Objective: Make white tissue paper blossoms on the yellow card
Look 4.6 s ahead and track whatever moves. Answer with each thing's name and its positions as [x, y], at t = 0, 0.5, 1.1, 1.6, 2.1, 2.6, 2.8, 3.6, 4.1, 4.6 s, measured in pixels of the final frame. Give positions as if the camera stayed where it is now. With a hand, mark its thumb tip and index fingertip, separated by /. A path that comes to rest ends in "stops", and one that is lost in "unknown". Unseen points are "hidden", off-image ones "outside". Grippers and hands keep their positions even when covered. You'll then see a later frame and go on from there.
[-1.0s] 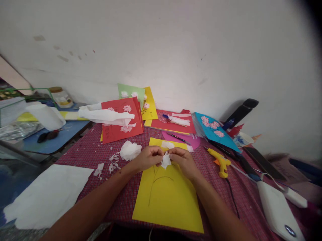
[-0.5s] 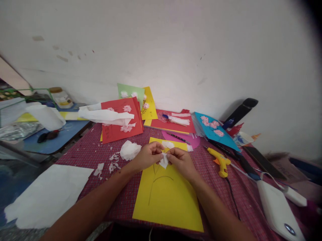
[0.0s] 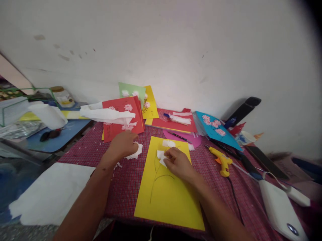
left hand: [134, 143]/[138, 139] [159, 153]/[164, 152] [163, 155]/[165, 150] [163, 154]/[164, 149] [162, 155]/[163, 152] [160, 155]/[163, 153] [161, 155]/[163, 153] [162, 155]/[162, 153] [164, 155]/[162, 156] [163, 156]/[163, 157]
right hand: [168, 159]/[166, 157] [169, 158]/[169, 161] [169, 152]/[169, 154] [170, 153]/[169, 155] [168, 156]/[168, 156] [167, 156]/[167, 156] [166, 157]/[165, 156] [167, 154]/[169, 159] [170, 152]/[170, 156] [173, 151]/[172, 154]

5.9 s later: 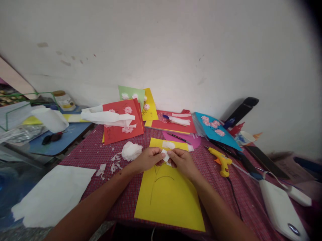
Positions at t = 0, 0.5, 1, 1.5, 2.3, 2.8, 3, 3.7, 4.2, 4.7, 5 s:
left hand: [165, 154]/[164, 160] [164, 153]/[164, 157] [164, 154]/[163, 157] [164, 156]/[160, 158] [162, 153]/[161, 154] [161, 154]/[167, 153] [161, 155]/[167, 153] [162, 158]/[169, 155] stops
right hand: [169, 151]/[169, 160] [169, 156]/[171, 160] [168, 156]/[170, 158] [167, 155]/[169, 158] [170, 154]/[172, 157] [167, 157]/[168, 158] stops

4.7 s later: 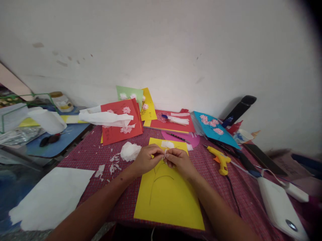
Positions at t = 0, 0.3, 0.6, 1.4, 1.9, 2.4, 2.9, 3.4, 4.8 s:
left hand: [162, 155]/[165, 157] [162, 155]/[165, 156] [162, 155]/[165, 156] [162, 153]/[163, 154] [163, 155]/[164, 157] [163, 154]/[162, 156] [162, 153]/[161, 154] [164, 155]/[163, 158] [159, 150]/[158, 149]
right hand: [166, 155]/[166, 159] [166, 156]/[166, 160] [166, 155]/[167, 159] [168, 154]/[168, 153] [165, 155]/[168, 160] stops

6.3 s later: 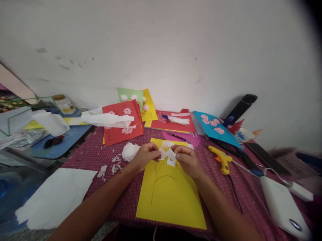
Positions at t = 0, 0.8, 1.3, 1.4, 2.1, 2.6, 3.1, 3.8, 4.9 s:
white tissue square: [167, 153] [164, 159] [164, 157] [164, 157] [134, 147] hidden hidden hidden hidden
white tissue square: [171, 162] [171, 162] [171, 162] [171, 162] [171, 162] [171, 162] [167, 157] [168, 153] [166, 157]
white tissue square: [161, 157] [161, 157] [161, 157] [161, 157] [161, 157] [161, 157] [163, 160] [167, 165] [160, 166]
left hand: [162, 153]/[159, 153] [161, 159]/[160, 156] [158, 155]/[161, 153] [158, 156]/[163, 150] [136, 148]/[136, 145] [158, 149]/[161, 146] [167, 161]/[168, 154] [167, 166]/[167, 165] [167, 157]/[163, 160]
right hand: [177, 156]/[176, 157] [170, 158]/[170, 162] [171, 158]/[170, 160] [171, 157]/[170, 160] [174, 155]/[173, 157] [175, 158]/[173, 157] [171, 155]/[171, 157] [172, 150]/[174, 153] [169, 153]/[170, 157]

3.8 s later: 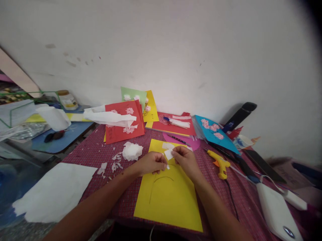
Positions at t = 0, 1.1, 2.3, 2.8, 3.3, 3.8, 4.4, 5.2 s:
left hand: [167, 167]/[167, 166] [167, 158]/[163, 161] [165, 157]/[164, 158] [167, 159]/[167, 159] [166, 153]/[165, 159] [165, 153]/[164, 157] [167, 160]/[167, 156] [166, 156]/[168, 157]
right hand: [172, 151]/[174, 155] [169, 154]/[170, 158] [168, 155]/[170, 158] [171, 152]/[171, 156] [171, 150]/[171, 160] stops

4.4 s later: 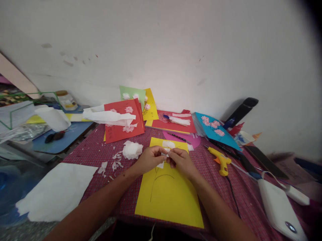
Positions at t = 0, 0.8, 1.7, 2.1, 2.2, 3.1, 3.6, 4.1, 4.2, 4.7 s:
left hand: [167, 158]/[167, 155] [166, 154]/[168, 155] [165, 155]/[166, 157] [164, 154]/[166, 155] [164, 155]/[166, 156] [156, 144]/[155, 145] [160, 149]/[159, 151] [161, 153]/[162, 152] [159, 153]/[163, 154] [166, 158]/[168, 154]

